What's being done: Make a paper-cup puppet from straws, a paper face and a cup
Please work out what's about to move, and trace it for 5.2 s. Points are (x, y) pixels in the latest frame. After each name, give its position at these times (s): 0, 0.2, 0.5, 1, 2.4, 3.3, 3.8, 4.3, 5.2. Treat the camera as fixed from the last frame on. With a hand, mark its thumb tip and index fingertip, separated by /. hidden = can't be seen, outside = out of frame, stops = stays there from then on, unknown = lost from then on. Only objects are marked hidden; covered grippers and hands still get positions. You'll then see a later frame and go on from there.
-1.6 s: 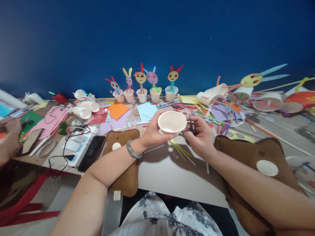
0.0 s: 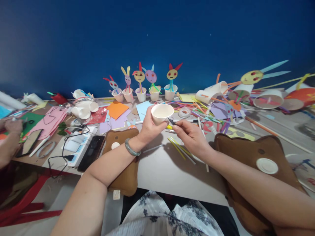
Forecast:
left hand: (169, 121)/(159, 106) (168, 121)/(158, 106) (167, 121)/(159, 108) (170, 121)/(164, 109) (168, 120)/(164, 120) (169, 120)/(165, 120) (169, 121)/(165, 121) (168, 120)/(165, 121) (168, 119)/(164, 118)
right hand: (172, 125)/(174, 131) (172, 126)/(176, 130) (173, 126)/(177, 129) (176, 122)/(180, 128) (173, 123)/(178, 130) (175, 125)/(178, 129) stops

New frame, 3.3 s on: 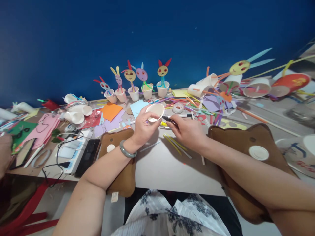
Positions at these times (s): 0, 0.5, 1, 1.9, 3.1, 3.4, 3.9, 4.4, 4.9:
small purple-handled thread snips: (169, 120) (168, 119) (169, 120) (169, 119) (173, 114) (168, 118) stops
right hand: (168, 121)/(171, 125) (168, 122)/(171, 124) (167, 121)/(170, 124) (167, 122)/(170, 124) (169, 117)/(172, 118) (166, 122)/(167, 123) (166, 122)/(168, 125) (167, 122)/(171, 127) (167, 122)/(170, 126)

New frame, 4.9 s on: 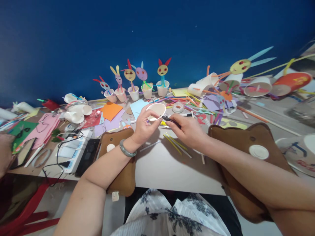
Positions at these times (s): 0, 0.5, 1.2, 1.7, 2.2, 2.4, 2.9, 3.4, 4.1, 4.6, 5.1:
white paper cup: (156, 112) (156, 112) (156, 113) (157, 113) (157, 113) (157, 114) (157, 113) (157, 113) (158, 116) (159, 117) (162, 118)
small purple-handled thread snips: (168, 119) (168, 119) (168, 120) (166, 120) (168, 120) (168, 120) (168, 120) (168, 120) (176, 116) (180, 114) (177, 116)
left hand: (162, 117)/(158, 118) (162, 117)/(158, 119) (164, 117)/(158, 119) (162, 117)/(158, 119) (164, 117)/(158, 120) (165, 118)/(158, 120) (164, 117)/(158, 120) (164, 116)/(158, 118) (158, 111)/(153, 111) (159, 114)/(154, 116) (162, 116)/(156, 119)
right hand: (167, 122)/(170, 126) (167, 122)/(171, 126) (168, 122)/(170, 124) (163, 120)/(170, 125) (166, 123)/(171, 128) (168, 123)/(170, 124) (165, 123)/(169, 127) (165, 123)/(169, 127) (167, 118)/(175, 121) (162, 124)/(171, 117) (162, 127)/(168, 118)

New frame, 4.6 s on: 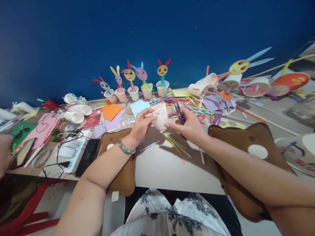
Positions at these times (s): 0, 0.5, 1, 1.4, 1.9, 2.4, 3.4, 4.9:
white paper cup: (159, 117) (162, 118) (168, 110) (165, 118) (152, 108) (152, 110) (160, 115) (159, 117)
small purple-handled thread snips: (180, 114) (177, 116) (186, 116) (184, 121) (173, 120) (169, 120) (178, 118) (182, 115)
left hand: (159, 114)/(154, 116) (162, 116)/(156, 119) (159, 110)/(158, 115) (162, 122)/(166, 128) (158, 116)/(158, 117) (161, 119)/(160, 117) (171, 122)/(167, 124) (153, 120)/(156, 111)
right hand: (163, 124)/(171, 117) (162, 127)/(168, 118) (170, 118)/(174, 107) (169, 124)/(178, 122) (165, 122)/(173, 124) (166, 122)/(169, 124) (172, 120)/(173, 116) (182, 117)/(189, 115)

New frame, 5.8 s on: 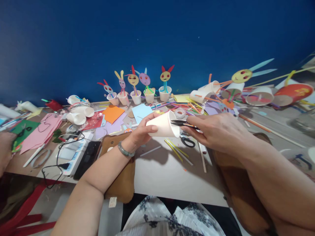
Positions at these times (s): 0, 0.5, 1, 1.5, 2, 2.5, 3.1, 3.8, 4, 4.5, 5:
white paper cup: (164, 125) (164, 125) (165, 125) (166, 126) (165, 125) (166, 126) (166, 124) (173, 129) (174, 134) (164, 123) (163, 120)
small purple-handled thread snips: (183, 123) (183, 124) (183, 125) (183, 126) (183, 126) (185, 125) (205, 119) (188, 120) (184, 123) (193, 113) (183, 122)
left hand: (159, 128)/(161, 119) (159, 127)/(161, 120) (159, 127)/(162, 121) (159, 127)/(163, 120) (158, 127)/(166, 119) (159, 127)/(163, 121) (157, 127)/(164, 117) (169, 135)/(171, 121) (175, 150)/(175, 127) (173, 134)/(165, 115) (168, 129)/(164, 112)
right hand: (184, 126)/(191, 127) (185, 127)/(191, 129) (186, 128)/(192, 131) (185, 128)/(194, 132) (185, 129)/(196, 132) (185, 129)/(197, 132) (186, 126)/(202, 125) (182, 120)/(191, 127) (177, 126)/(189, 131) (181, 115)/(182, 121) (172, 122)/(178, 126)

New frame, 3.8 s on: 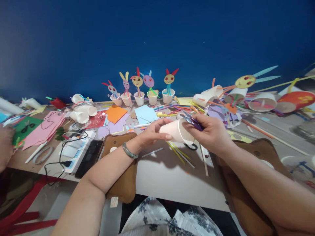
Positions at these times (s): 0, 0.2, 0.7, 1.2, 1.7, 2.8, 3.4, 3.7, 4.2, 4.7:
white paper cup: (176, 131) (177, 135) (167, 124) (166, 122) (168, 122) (170, 126) stops
small purple-handled thread snips: (191, 122) (187, 125) (197, 116) (187, 124) (189, 124) (187, 129) stops
left hand: (172, 137)/(174, 123) (177, 151)/(178, 129) (177, 136)/(168, 116) (171, 130)/(168, 113) (174, 132)/(167, 114) (176, 139)/(171, 116) (175, 140)/(168, 117) (175, 140)/(168, 117) (176, 140)/(168, 116) (176, 140)/(170, 117)
right hand: (185, 122)/(194, 129) (181, 128)/(192, 133) (185, 117)/(185, 123) (176, 124)/(181, 128) (178, 125)/(181, 127) (172, 131)/(174, 118) stops

